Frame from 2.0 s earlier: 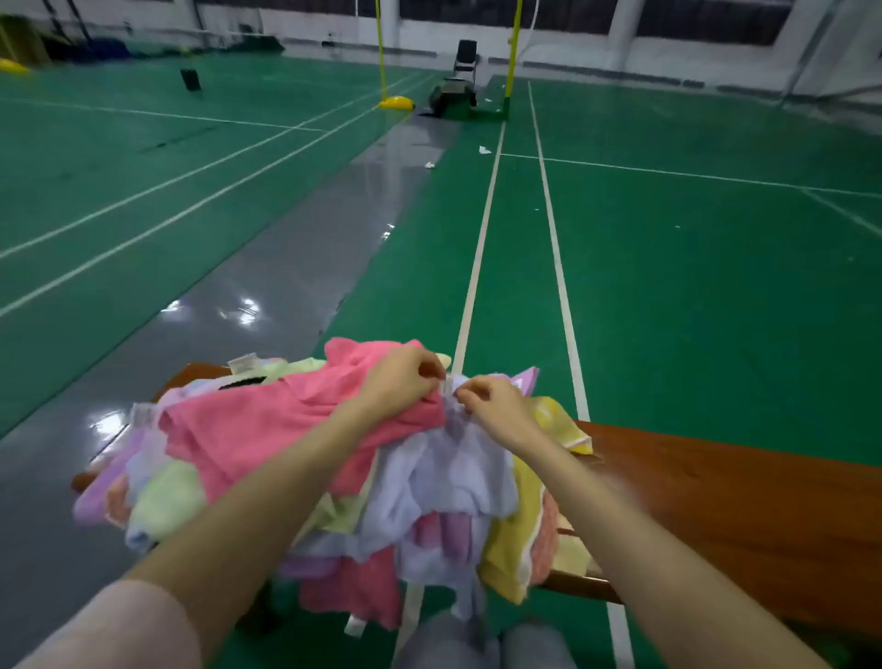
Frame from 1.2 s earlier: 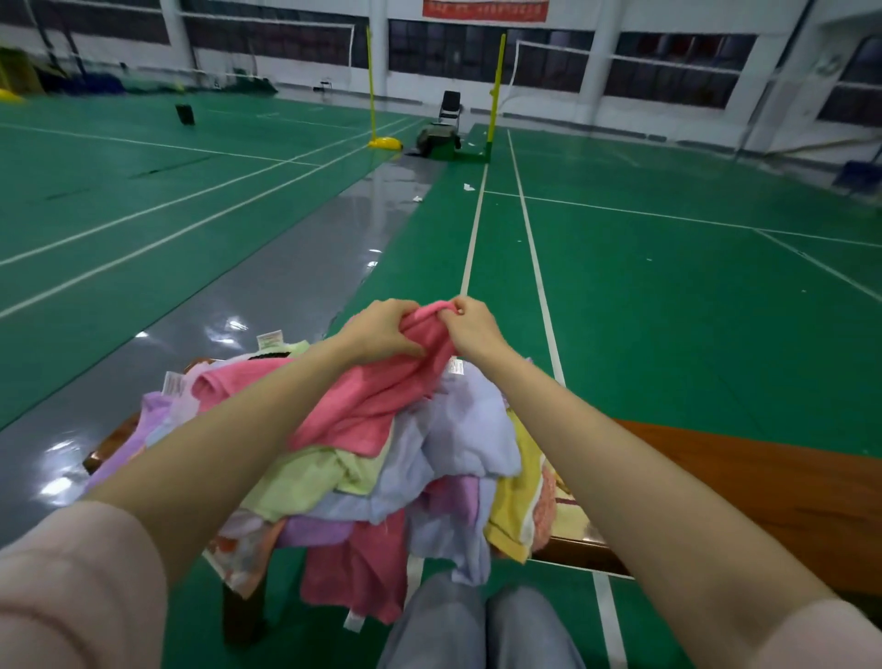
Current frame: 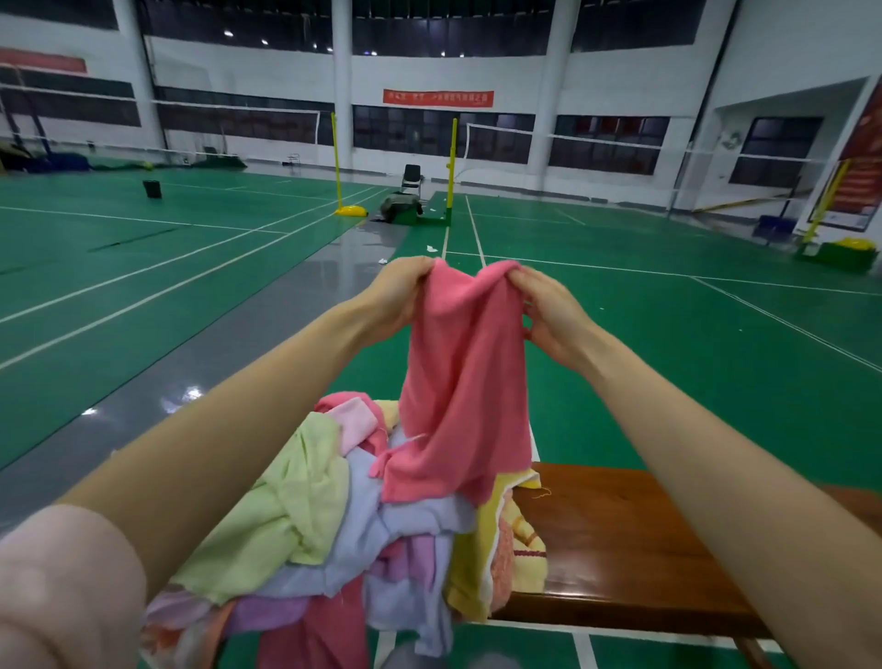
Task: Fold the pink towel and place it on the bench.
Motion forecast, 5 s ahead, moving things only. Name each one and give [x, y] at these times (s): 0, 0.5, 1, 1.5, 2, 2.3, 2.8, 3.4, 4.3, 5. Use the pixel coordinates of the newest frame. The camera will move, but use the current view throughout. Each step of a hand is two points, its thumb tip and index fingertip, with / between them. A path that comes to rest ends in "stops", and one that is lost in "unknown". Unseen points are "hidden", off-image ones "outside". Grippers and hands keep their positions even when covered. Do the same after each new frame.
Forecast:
pink towel: [464, 383] [470, 409] [472, 406] [469, 400] [508, 385] [503, 384] [493, 375] [467, 386] [490, 430] [486, 407]
left hand: [437, 269]/[445, 279] [495, 270]/[489, 282] [398, 369]/[402, 355] [484, 301]/[492, 297] [397, 368]/[413, 360] [379, 368]/[370, 368] [358, 286]/[343, 296] [271, 312]/[274, 320] [470, 263]/[482, 258] [520, 228]/[508, 233]
right hand: [499, 276]/[488, 278] [510, 352]/[502, 345] [574, 284]/[583, 296] [481, 300]/[482, 307] [608, 250]/[598, 270] [675, 244]/[672, 257] [683, 262]/[687, 273] [647, 276]/[647, 284] [545, 246]/[563, 262] [520, 217]/[517, 224]

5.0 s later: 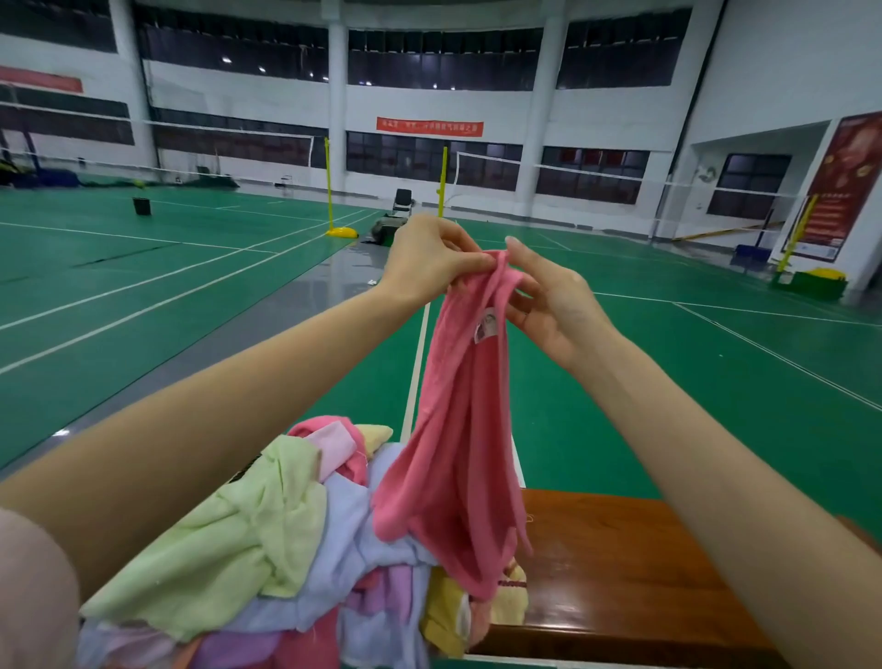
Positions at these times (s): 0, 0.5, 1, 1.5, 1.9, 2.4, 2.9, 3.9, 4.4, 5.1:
pink towel: [462, 435] [470, 419] [490, 440] [444, 385] [441, 345] [455, 386] [457, 391] [507, 379] [571, 370] [622, 540]
left hand: [496, 261]/[485, 266] [496, 290]/[492, 312] [341, 391]/[333, 394] [336, 235]/[345, 198] [318, 165]/[317, 146] [321, 258]/[321, 262] [476, 220]/[492, 217] [431, 317]/[436, 311] [533, 256]/[533, 252] [571, 502]/[567, 502]
right hand: [496, 251]/[492, 257] [521, 236]/[509, 229] [624, 222]/[608, 216] [631, 281]/[621, 273] [632, 245]/[622, 240] [639, 263]/[621, 261] [496, 214]/[509, 204] [561, 202]/[564, 200] [661, 273]/[673, 254] [711, 517]/[703, 495]

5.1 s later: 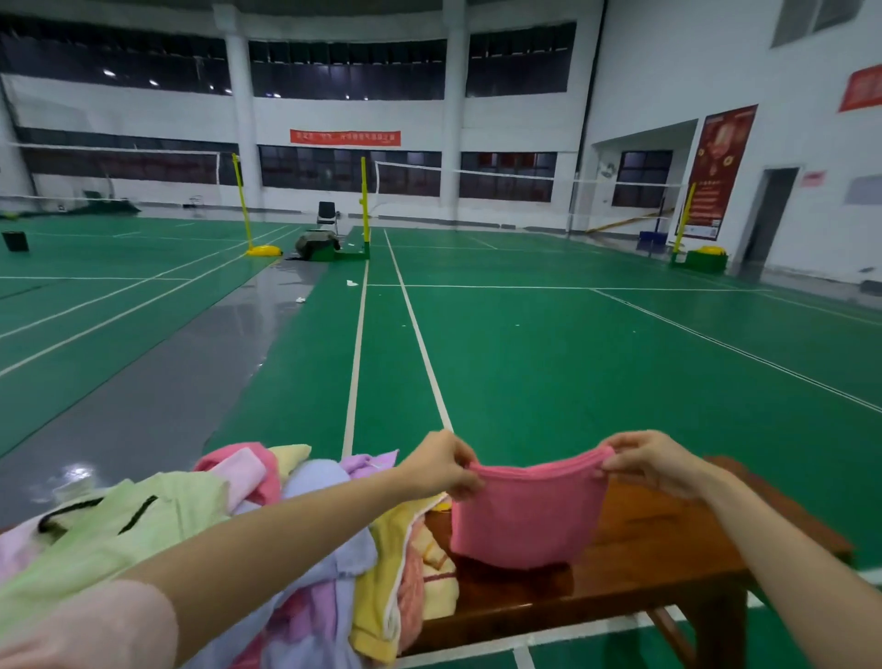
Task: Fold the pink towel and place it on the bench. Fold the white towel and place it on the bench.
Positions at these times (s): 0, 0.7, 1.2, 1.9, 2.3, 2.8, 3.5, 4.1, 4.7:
pink towel: [528, 510] [516, 537] [511, 543] [547, 543] [666, 539] [706, 504] [723, 496] [683, 495] [683, 495]
white towel with colored stripes: [324, 531] [324, 531] [324, 531] [324, 531] [324, 531] [324, 531] [324, 531] [324, 531] [303, 527]
left hand: [479, 484]/[476, 485] [463, 499]/[467, 501] [478, 514]/[449, 502] [514, 494]/[507, 480] [623, 490]/[608, 477] [693, 488]/[691, 467] [722, 510]/[714, 481] [415, 414]/[418, 413] [292, 494]/[310, 448]
right hand: [599, 475]/[593, 456] [560, 510]/[560, 509] [540, 523]/[565, 522] [589, 508]/[599, 507] [701, 500]/[722, 503] [704, 492]/[717, 483] [732, 482]/[742, 471] [492, 380]/[488, 394] [347, 490]/[349, 491]

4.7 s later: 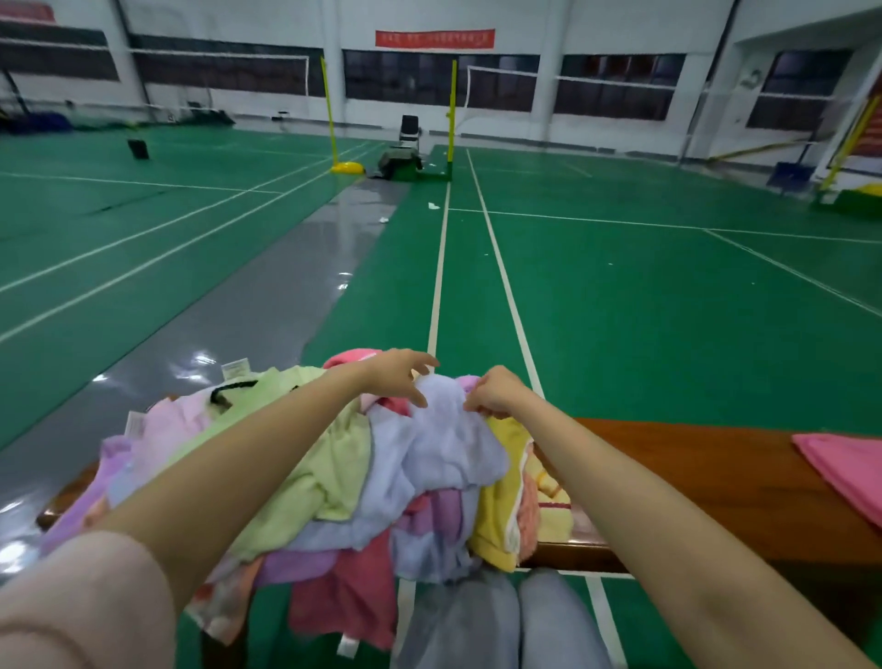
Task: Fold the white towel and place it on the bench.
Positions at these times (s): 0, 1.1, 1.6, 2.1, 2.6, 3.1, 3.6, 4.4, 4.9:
white towel with colored stripes: [448, 439] [546, 325] [547, 362] [530, 361] [510, 364] [502, 401] [500, 370] [508, 369] [468, 324]
left hand: [422, 404]/[435, 363] [491, 248]/[483, 253] [439, 202]/[450, 218] [447, 206]/[442, 218] [372, 159]/[360, 164] [364, 181]/[351, 199] [583, 198]/[566, 218] [558, 231]/[552, 228] [542, 100]/[534, 119]
right hand: [473, 409]/[478, 410] [664, 156]/[656, 164] [653, 325]/[634, 330] [658, 246]/[644, 267] [686, 374]/[657, 376] [643, 304]/[639, 317] [558, 218]/[552, 216] [591, 219]/[578, 187] [514, 248]/[504, 188]

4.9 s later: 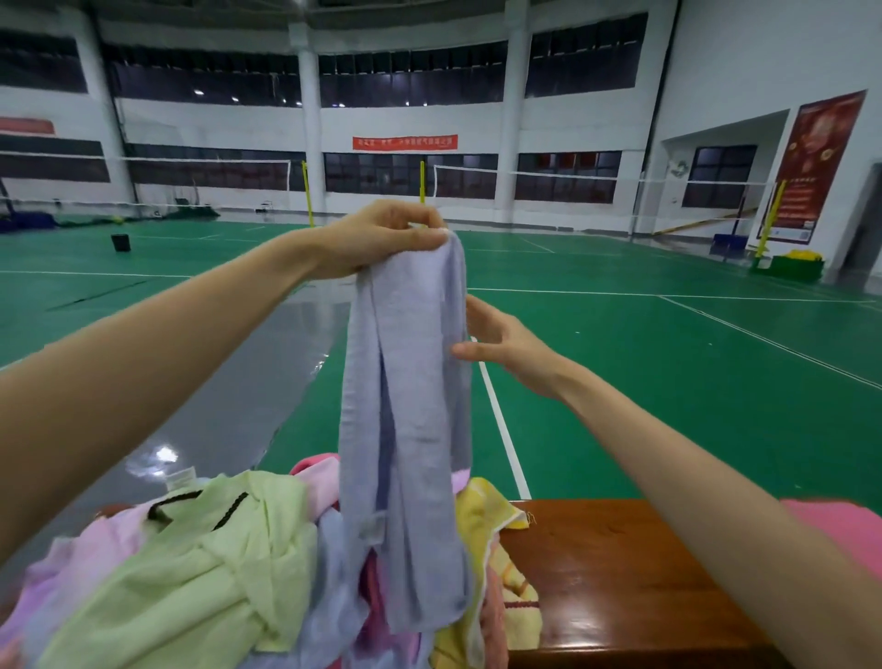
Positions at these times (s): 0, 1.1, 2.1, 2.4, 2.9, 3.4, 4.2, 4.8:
white towel with colored stripes: [411, 421] [369, 418] [398, 425] [409, 418] [443, 359] [468, 392] [472, 422] [485, 414]
left hand: [451, 235]/[446, 248] [312, 241]/[319, 249] [304, 317]/[296, 325] [315, 318]/[315, 316] [313, 232]/[311, 225] [349, 225]/[355, 220] [467, 263]/[487, 251] [443, 370]/[451, 344]
right hand: [442, 353]/[435, 296] [489, 440]/[463, 435] [534, 331]/[551, 320] [552, 297]/[571, 296] [592, 232]/[597, 242] [612, 224]/[613, 235] [479, 265]/[481, 259] [526, 271]/[520, 269]

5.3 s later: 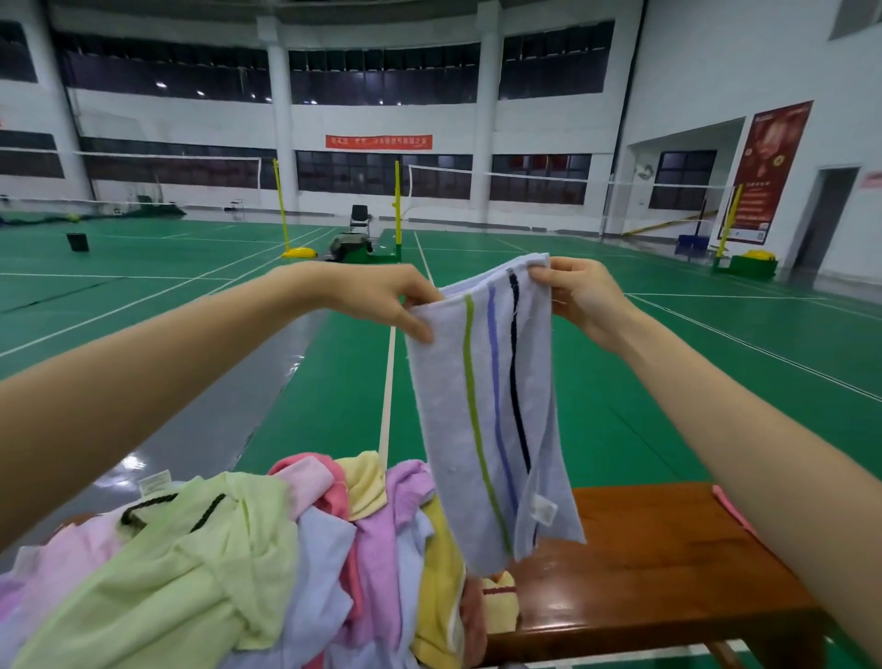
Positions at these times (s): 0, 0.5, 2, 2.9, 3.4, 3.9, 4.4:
white towel with colored stripes: [489, 414] [497, 409] [556, 572] [550, 554] [631, 516] [861, 542] [812, 530]
left hand: [435, 336]/[441, 337] [447, 310]/[435, 301] [496, 507]/[506, 503] [522, 516]/[500, 512] [594, 483]/[584, 475] [778, 500]/[773, 485] [741, 490]/[742, 463]
right hand: [527, 273]/[516, 269] [553, 289]/[552, 282] [603, 524]/[598, 530] [562, 523]/[589, 530] [664, 495]/[670, 492] [881, 492]/outside [816, 480]/[824, 473]

